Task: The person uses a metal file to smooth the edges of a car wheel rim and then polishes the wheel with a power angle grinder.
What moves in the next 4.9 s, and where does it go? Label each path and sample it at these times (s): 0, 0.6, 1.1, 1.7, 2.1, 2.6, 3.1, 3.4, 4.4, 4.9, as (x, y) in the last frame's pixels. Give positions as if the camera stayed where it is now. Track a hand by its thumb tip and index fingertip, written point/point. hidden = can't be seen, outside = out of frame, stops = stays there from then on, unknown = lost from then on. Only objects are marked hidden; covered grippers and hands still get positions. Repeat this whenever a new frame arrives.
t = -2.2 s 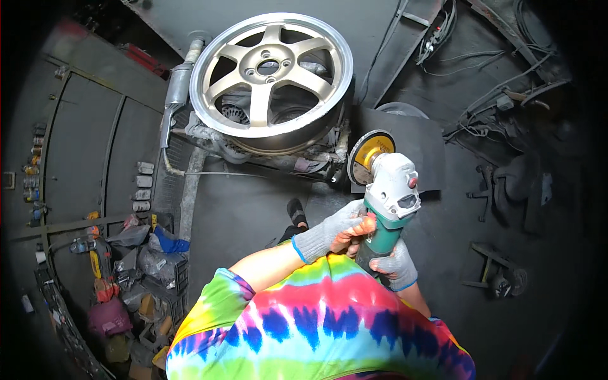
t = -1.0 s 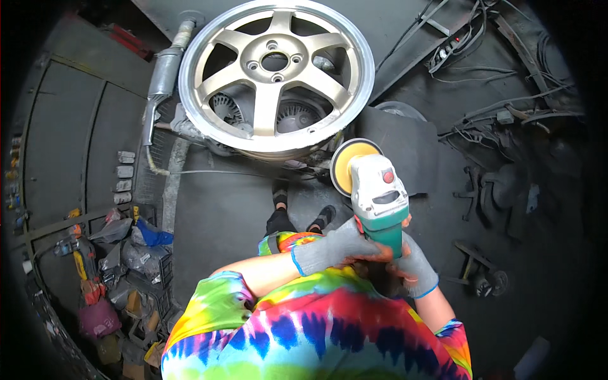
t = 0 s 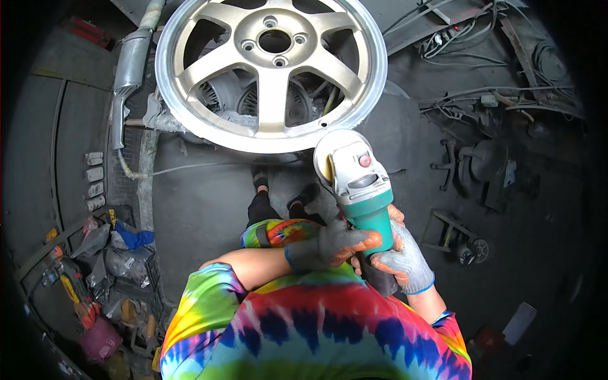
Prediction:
green and silver angle grinder: (364, 194) (364, 194) (363, 192) (364, 188) (363, 188) (370, 190) (371, 205) (344, 206) (347, 200) (359, 190)
left hand: (381, 240)/(399, 215) (383, 240)/(394, 221) (379, 237)/(397, 216) (381, 233)/(398, 214) (381, 234)/(399, 214) (389, 238)/(401, 216) (371, 226)/(392, 218) (336, 223)/(364, 227) (315, 221)/(360, 240) (331, 209)/(367, 230)
right hand: (371, 260)/(357, 236) (365, 259)/(356, 234) (370, 256)/(356, 231) (372, 251)/(360, 227) (370, 254)/(358, 228) (377, 250)/(365, 227) (376, 254)/(365, 230) (377, 252)/(365, 223) (378, 237)/(371, 215) (382, 233)/(374, 211)

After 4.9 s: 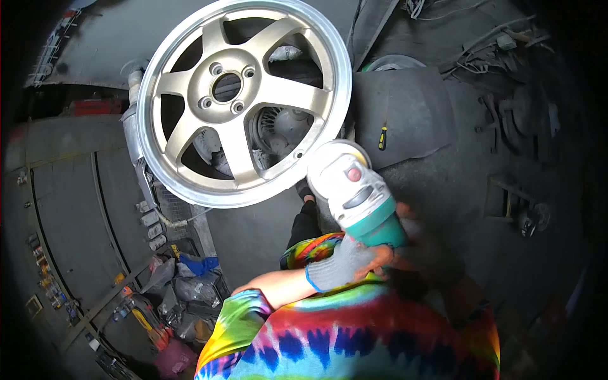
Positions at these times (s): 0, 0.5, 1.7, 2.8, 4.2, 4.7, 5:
green and silver angle grinder: (365, 207) (350, 224) (356, 215) (366, 202) (368, 208) (375, 192) (367, 199)
left hand: (343, 229)/(385, 246) (338, 243)/(381, 251) (353, 231)/(383, 224) (371, 233)/(393, 217) (377, 224)/(391, 213) (383, 213)/(398, 204) (376, 226)/(399, 212)
right hand: (386, 258)/(380, 232) (375, 275)/(358, 246) (374, 262)/(368, 235) (378, 260)/(383, 246) (386, 256)/(380, 238) (394, 247)/(385, 228) (386, 251)/(387, 246)

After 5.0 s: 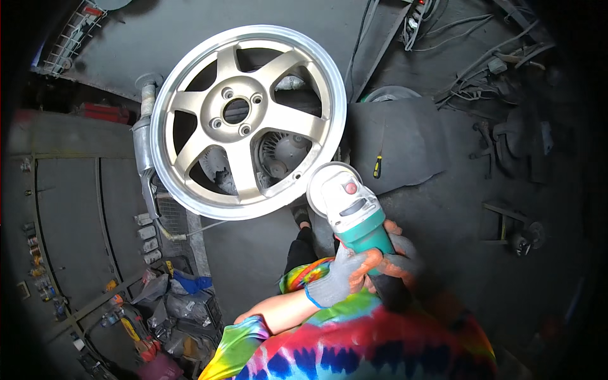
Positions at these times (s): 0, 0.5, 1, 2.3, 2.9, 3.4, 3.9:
green and silver angle grinder: (358, 218) (345, 243) (353, 230) (344, 232) (345, 226) (336, 230) (329, 238)
left hand: (366, 243)/(389, 231) (364, 248)/(378, 275) (335, 256)/(368, 269) (374, 252)/(380, 234) (376, 263)/(383, 233) (365, 265)/(380, 240) (358, 264)/(376, 243)
right hand: (375, 266)/(377, 261) (369, 280)/(370, 265) (372, 274)/(373, 250) (397, 261)/(379, 255) (370, 281)/(364, 257) (363, 283)/(367, 252) (363, 283)/(362, 249)

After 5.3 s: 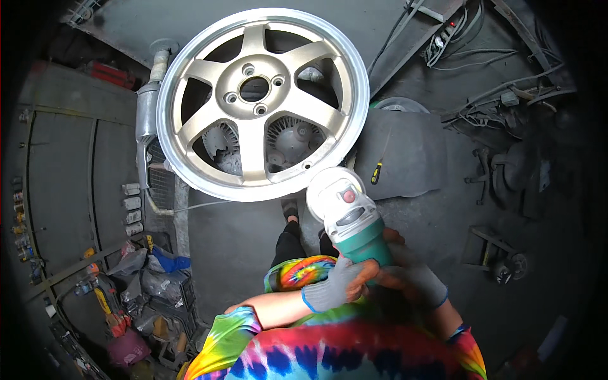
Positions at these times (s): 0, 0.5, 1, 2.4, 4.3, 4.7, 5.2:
green and silver angle grinder: (355, 227) (366, 213) (344, 228) (344, 226) (363, 220) (369, 213) (350, 226)
left hand: (333, 245)/(353, 256) (365, 248)/(389, 228) (361, 259)/(382, 234) (368, 272)/(383, 240) (393, 265)/(402, 236) (392, 275)/(403, 251) (385, 264)/(392, 238)
right hand: (374, 274)/(369, 242) (378, 264)/(370, 237) (369, 262)/(363, 238) (364, 265)/(357, 244) (408, 238)/(403, 238) (396, 248)/(382, 247) (394, 248)/(378, 253)

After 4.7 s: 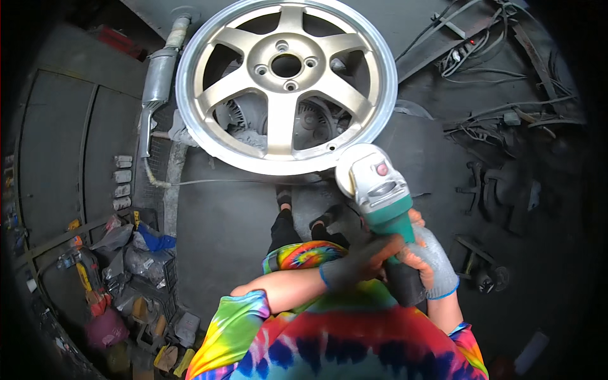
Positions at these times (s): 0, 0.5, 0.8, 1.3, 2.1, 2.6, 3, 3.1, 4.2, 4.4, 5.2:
green and silver angle grinder: (386, 201) (367, 212) (365, 211) (375, 204) (370, 210) (374, 204) (388, 197) (395, 190) (352, 222) (354, 224) (373, 218)
left hand: (404, 262)/(418, 240) (397, 252)/(405, 227) (394, 253)/(402, 227) (394, 257)/(409, 237) (397, 260)/(408, 235) (377, 233)/(404, 218) (404, 242)/(416, 217) (416, 253)/(426, 221) (369, 253)/(382, 235) (344, 232)/(365, 237) (367, 239)/(404, 253)
right hand: (407, 238)/(392, 237) (406, 238)/(393, 240) (398, 248)/(374, 246) (390, 247)/(383, 239) (390, 249)/(384, 246) (386, 247)/(385, 221) (406, 234)/(397, 220) (407, 232)/(402, 214) (369, 274)/(362, 254) (378, 263)/(369, 231) (389, 261)/(381, 230)

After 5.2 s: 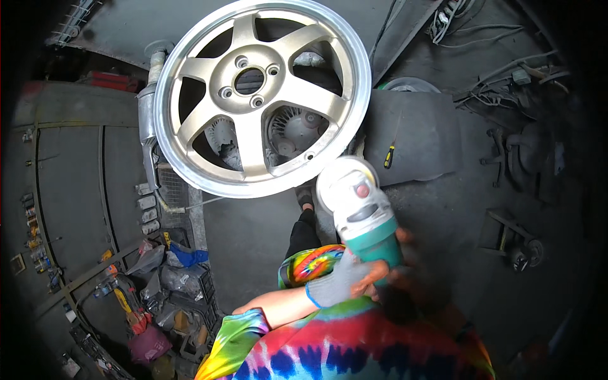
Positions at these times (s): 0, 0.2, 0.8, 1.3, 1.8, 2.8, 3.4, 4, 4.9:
green and silver angle grinder: (367, 223) (373, 213) (381, 205) (373, 210) (374, 207) (378, 199) (364, 214) (359, 218) (356, 217)
left hand: (361, 247)/(405, 259) (382, 246)/(399, 232) (372, 233)/(394, 235) (383, 235)/(401, 218) (373, 229)/(392, 223) (400, 246)/(409, 219) (380, 253)/(399, 227) (380, 252)/(397, 228) (386, 252)/(402, 220)
right hand: (386, 270)/(379, 234) (387, 268)/(380, 231) (395, 265)/(388, 231) (392, 262)/(390, 223) (392, 260)/(388, 230) (393, 245)/(383, 228) (390, 243)/(380, 232) (386, 252)/(385, 233) (392, 236)/(382, 227)

